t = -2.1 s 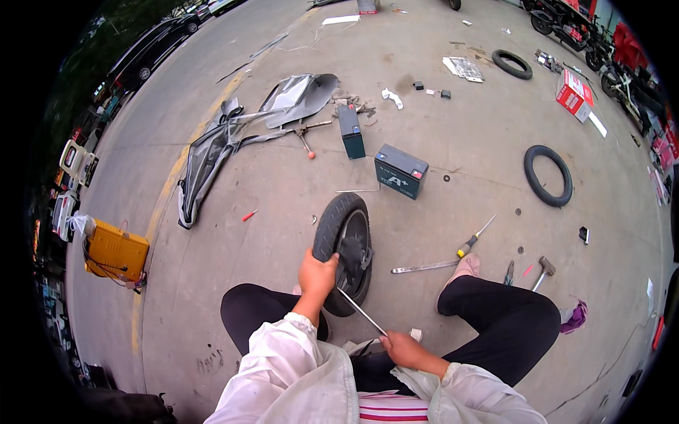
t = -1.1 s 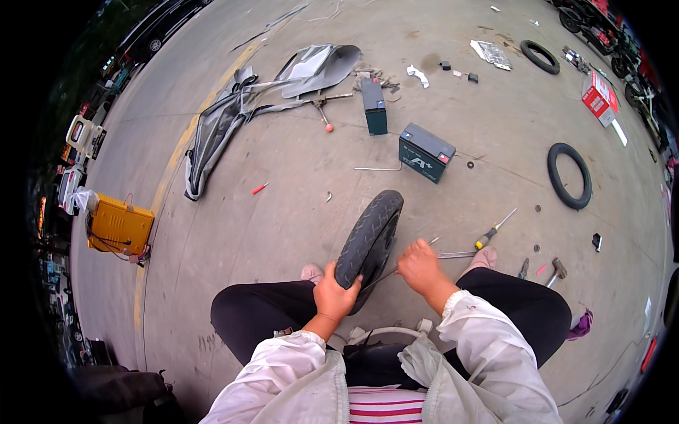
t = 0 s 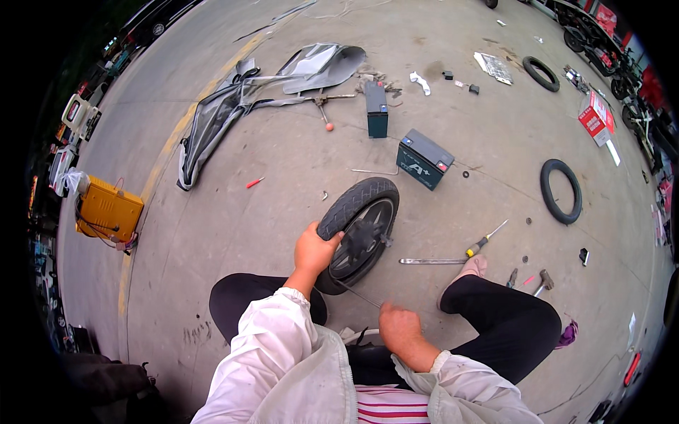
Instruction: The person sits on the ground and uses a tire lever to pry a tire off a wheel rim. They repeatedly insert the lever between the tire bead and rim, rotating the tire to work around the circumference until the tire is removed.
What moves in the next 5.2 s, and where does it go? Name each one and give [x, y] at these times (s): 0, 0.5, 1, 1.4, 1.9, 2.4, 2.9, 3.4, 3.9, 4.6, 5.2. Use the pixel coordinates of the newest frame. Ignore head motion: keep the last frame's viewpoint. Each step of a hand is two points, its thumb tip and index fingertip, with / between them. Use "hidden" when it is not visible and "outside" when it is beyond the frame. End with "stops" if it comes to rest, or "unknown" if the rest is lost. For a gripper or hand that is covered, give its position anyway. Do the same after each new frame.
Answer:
scooter wheel with black tire: [358, 233] [360, 228] [358, 225] [360, 224] [366, 243] [376, 233] [369, 229] [366, 230] [367, 231] [378, 240] [372, 240]
steel tire lever: [363, 297] [356, 305] [365, 299] [364, 297] [371, 309] [375, 299] [369, 290] [385, 293] [384, 294] [398, 278] [379, 267]
left hand: [340, 234]/[324, 228] [347, 219]/[326, 216] [349, 199]/[319, 201] [350, 231]/[322, 212] [359, 257]/[333, 220] [366, 245]/[344, 231] [359, 236]/[336, 226] [353, 233]/[336, 227] [357, 236]/[338, 230] [363, 269]/[342, 252] [352, 272]/[334, 255]
right hand: [388, 317]/[389, 313] [364, 332]/[366, 342] [373, 324]/[373, 332] [372, 321]/[371, 333] [383, 330]/[383, 343] [382, 322]/[378, 334] [381, 318]/[379, 318] [392, 316]/[397, 317] [395, 314]/[400, 315] [418, 279]/[418, 280] [395, 261]/[398, 262]

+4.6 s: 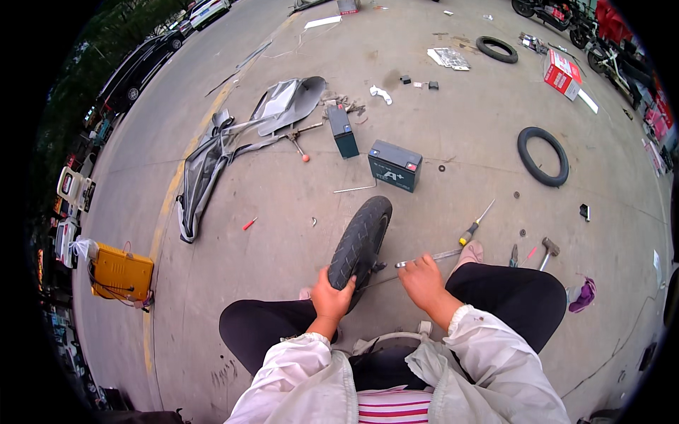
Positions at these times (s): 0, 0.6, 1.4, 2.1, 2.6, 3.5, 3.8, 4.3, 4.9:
scooter wheel with black tire: [361, 249] [357, 251] [358, 250] [362, 246] [354, 241] [359, 229] [347, 233] [351, 232] [358, 246]
steel tire lever: [388, 280] [372, 252] [385, 238] [375, 235] [365, 277] [365, 300] [376, 290] [379, 294] [431, 287]
left hand: [353, 278]/[331, 267] [345, 283]/[325, 271] [344, 286]/[324, 273] [349, 280]/[328, 266] [337, 253]/[320, 246] [341, 219]/[325, 224] [327, 218]/[311, 227] [342, 223]/[321, 221] [351, 263]/[330, 250]
right hand: [408, 277]/[408, 277] [382, 265]/[385, 265] [380, 260]/[383, 260] [376, 262]/[378, 260] [398, 291]/[402, 292] [372, 329]/[377, 333] [380, 320]/[387, 327] [392, 319]/[400, 326] [417, 300]/[420, 305]

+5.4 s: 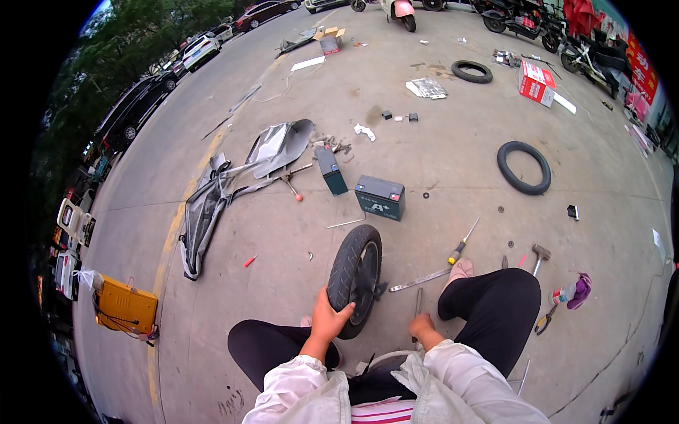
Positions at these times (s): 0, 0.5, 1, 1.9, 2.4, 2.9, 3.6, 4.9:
scooter wheel with black tire: [355, 280] [373, 288] [360, 284] [354, 290] [362, 282] [344, 292] [372, 291] [359, 297]
steel tire lever: [418, 305] [401, 321] stops
dark drum brake plate: [370, 287] [370, 287] [370, 287] [370, 287] [370, 287] [370, 287] [394, 285] [393, 299]
left hand: [354, 303]/[332, 290] [376, 336]/[357, 312] [365, 346]/[350, 318] [366, 325]/[349, 307] [348, 317]/[347, 298] [335, 299]/[311, 289] [368, 308]/[349, 286] [351, 303]/[332, 286]
right hand: [413, 327]/[415, 328] [377, 273]/[371, 283] [352, 285]/[357, 287] [354, 299]/[363, 289] [352, 303]/[361, 286] [369, 314]/[375, 310] [377, 299]/[389, 288] [393, 285]/[388, 292]

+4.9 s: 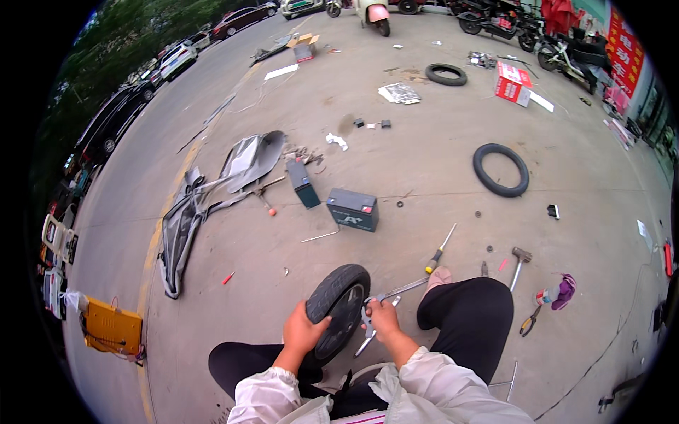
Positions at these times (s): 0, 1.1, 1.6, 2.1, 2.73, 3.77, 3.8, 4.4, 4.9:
scooter wheel with black tire: [336, 313] [343, 323] [347, 322] [348, 323] [333, 323] stops
dark drum brake plate: [368, 317] [379, 312] [380, 307] stops
left hand: [329, 319]/[309, 303] [337, 328]/[337, 328] [345, 327]/[345, 330] [348, 327]/[349, 327] [325, 317]/[331, 319] stops
right hand: [371, 298]/[366, 306] [376, 314]/[376, 313] [370, 314]/[368, 317] [369, 317]/[369, 320] [368, 328]/[372, 327] unknown

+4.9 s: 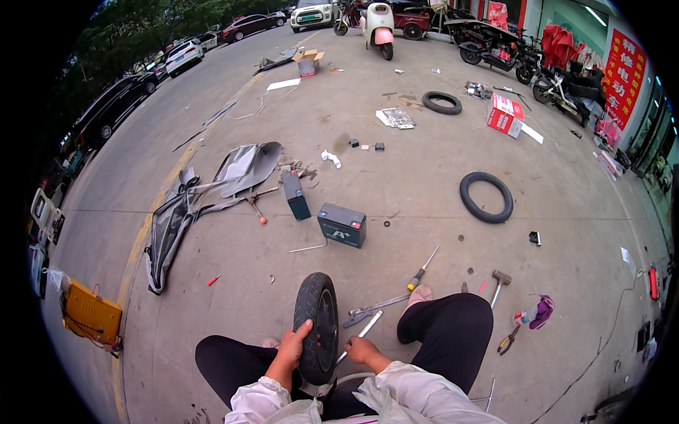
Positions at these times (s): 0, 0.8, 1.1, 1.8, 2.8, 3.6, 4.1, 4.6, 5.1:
scooter wheel with black tire: [316, 328] [317, 328] [309, 327] [298, 331] [307, 330] [326, 308] [342, 283] [343, 288] [343, 288]
left hand: [309, 321]/[315, 328] [308, 322]/[314, 328] [301, 324]/[309, 331] [276, 327]/[293, 340] [292, 328]/[305, 334] [275, 255]/[272, 257] [269, 238]/[281, 243] [263, 228]/[273, 241] [266, 222]/[275, 236]
right hand: [344, 346]/[348, 345] [342, 346]/[347, 346] [331, 349]/[335, 348] [301, 358]/[301, 357] [324, 358]/[325, 356] [316, 309]/[328, 285] [354, 243]/[366, 240] [396, 224]/[395, 219] [384, 223]/[386, 219]

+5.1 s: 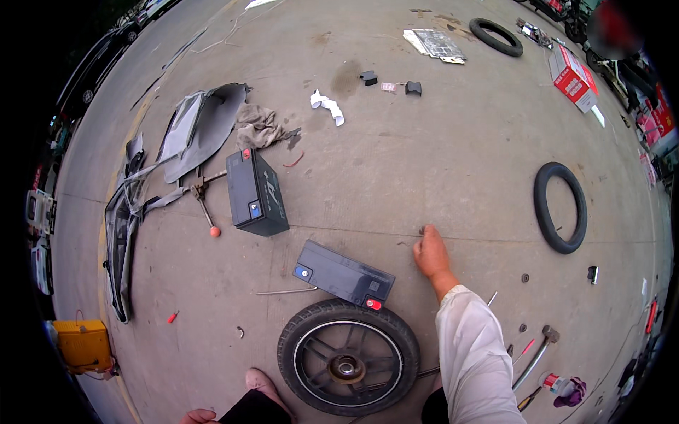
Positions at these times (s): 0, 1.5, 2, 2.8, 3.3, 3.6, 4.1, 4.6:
left hand: outside/[210, 411] outside outside outside outside outside outside outside
right hand: [417, 242]/[422, 235] outside outside outside outside outside outside outside

